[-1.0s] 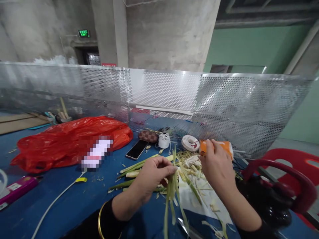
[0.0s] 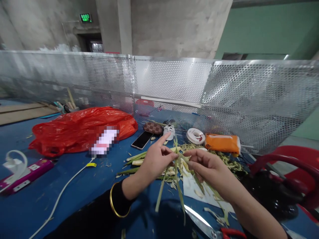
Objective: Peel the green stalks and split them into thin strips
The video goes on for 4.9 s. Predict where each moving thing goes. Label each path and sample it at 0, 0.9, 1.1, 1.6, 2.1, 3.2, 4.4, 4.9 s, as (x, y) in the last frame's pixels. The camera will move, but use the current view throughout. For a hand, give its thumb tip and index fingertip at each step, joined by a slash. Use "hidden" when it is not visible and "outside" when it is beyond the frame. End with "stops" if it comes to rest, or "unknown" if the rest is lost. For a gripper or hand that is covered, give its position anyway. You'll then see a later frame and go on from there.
green stalk split into thin strips: (177, 163) (180, 172) (177, 164) (174, 164) (173, 162) (170, 161) (174, 164) (168, 157)
left hand: (179, 156)/(172, 134) (185, 162)/(188, 164) (179, 154)/(181, 152) (178, 153)/(179, 154) (176, 149)/(177, 148) (176, 152)/(175, 147) (183, 156)/(182, 160) (173, 149)/(176, 150)
right hand: (186, 162)/(183, 158) (196, 144)/(196, 148) (181, 160)/(185, 167) (189, 154)/(191, 161) (184, 156)/(184, 160) (173, 175)/(165, 169) (178, 174)/(173, 176) (171, 179)/(163, 176)

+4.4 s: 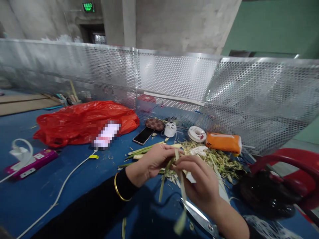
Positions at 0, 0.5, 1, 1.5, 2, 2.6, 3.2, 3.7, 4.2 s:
green stalk split into thin strips: (176, 159) (169, 152) (175, 155) (181, 152) (181, 152) (179, 151) (182, 157) (176, 150) (175, 154)
left hand: (185, 152)/(183, 156) (175, 145)/(178, 146) (184, 153)/(184, 151) (182, 148)/(184, 149) (179, 149)/(182, 148) (178, 146)/(181, 147) (182, 151)/(180, 155) (177, 146)/(180, 148) (178, 144)/(179, 145)
right hand: (179, 168)/(175, 170) (172, 174)/(164, 170) (171, 169)/(164, 169) (188, 152)/(187, 157) (185, 151)/(187, 156) (187, 154)/(188, 158) (194, 165)/(185, 163) (192, 152)/(189, 153) (174, 160)/(178, 169)

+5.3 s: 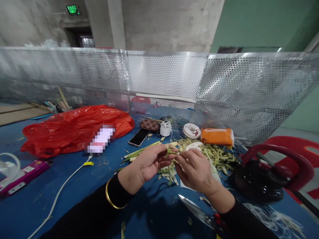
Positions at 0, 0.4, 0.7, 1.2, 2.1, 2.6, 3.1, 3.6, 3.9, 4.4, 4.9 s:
green stalk split into thin strips: (172, 152) (172, 154) (172, 156) (173, 160) (175, 152) (176, 151) (182, 152) (179, 154) (178, 156) (178, 156) (178, 160)
left hand: (170, 147)/(175, 148) (168, 149)/(174, 148) (172, 151)/(176, 150) (173, 149)/(177, 150) (172, 144)/(173, 145) (175, 145)/(175, 147) (182, 153)/(182, 156) (181, 157)/(180, 157) (179, 155)/(177, 153) (178, 158)/(177, 154) (177, 162)/(176, 157)
right hand: (177, 161)/(172, 159) (179, 157)/(175, 156) (176, 164)/(174, 160) (178, 163)/(173, 165) (179, 154)/(178, 162) (178, 154)/(173, 157) (182, 147)/(186, 156) (178, 150)/(183, 156) (180, 155)/(186, 162) (179, 156)/(183, 160) (180, 162)/(183, 169)

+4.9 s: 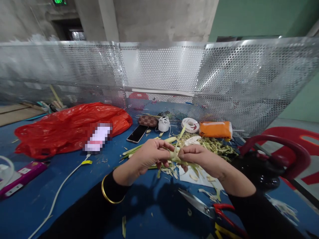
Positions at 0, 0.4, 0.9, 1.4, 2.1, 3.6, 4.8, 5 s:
green stalk split into thin strips: (175, 155) (175, 155) (174, 155) (171, 147) (170, 145) (175, 153) stops
left hand: (175, 157)/(174, 152) (173, 156)/(174, 151) (173, 157)/(174, 152) (171, 148)/(170, 139) (171, 148)/(165, 145) (173, 153)/(168, 150) (176, 152)/(173, 151) (176, 151)/(173, 150)
right hand: (178, 157)/(181, 164) (177, 156)/(181, 165) (180, 151)/(181, 156) (188, 150)/(183, 147) (204, 132)/(198, 133) (188, 158)/(192, 163) (182, 155)/(187, 161) (179, 151)/(180, 151)

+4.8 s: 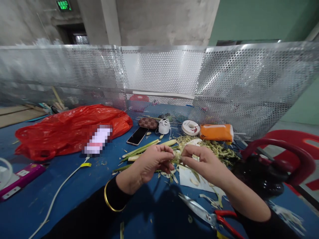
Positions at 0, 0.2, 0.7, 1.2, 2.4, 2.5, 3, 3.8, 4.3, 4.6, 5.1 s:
green stalk split into thin strips: (177, 158) (176, 157) (177, 161) (183, 165) (187, 190) (190, 192) (186, 158) (184, 158) (183, 157) (183, 158) (170, 152)
left hand: (176, 156)/(173, 154) (177, 155)/(174, 154) (182, 161)/(178, 161) (184, 165)/(183, 160) (195, 185)/(198, 188) (197, 190)/(199, 195) (185, 159)/(188, 161) (185, 156)/(183, 160) (184, 157)/(182, 161) (183, 158)/(182, 162) (171, 143)/(174, 142)
right hand: (183, 158)/(187, 165) (180, 155)/(180, 155) (176, 156)/(178, 157) (176, 152)/(181, 157) (187, 138)/(190, 143) (190, 137)/(191, 141) (187, 149)/(187, 140) (189, 139)/(191, 149) (191, 136)/(193, 146) (191, 135)/(190, 143) (176, 157)/(176, 163)

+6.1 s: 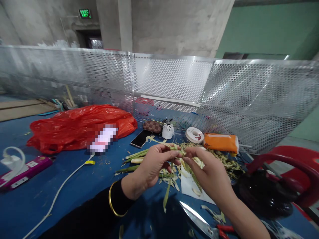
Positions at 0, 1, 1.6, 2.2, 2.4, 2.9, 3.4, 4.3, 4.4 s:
green stalk split into thin strips: (180, 154) (179, 156) (183, 157) (190, 168) (190, 173) (188, 170) (186, 175) (186, 163) (186, 164)
left hand: (182, 152)/(180, 150) (180, 150)/(181, 156) (187, 162)/(185, 167) (190, 174)/(190, 174) (189, 179)/(192, 180) (192, 180)/(191, 181) (193, 182)/(195, 187) (186, 162)/(188, 171) (185, 162)/(188, 169)
right hand: (186, 156)/(185, 155) (193, 157)/(193, 165) (182, 157)/(186, 160) (205, 143)/(209, 131) (182, 161)/(183, 169) (182, 160)/(185, 162) (183, 163)/(184, 164) (188, 162)/(189, 168) (189, 161)/(190, 168)

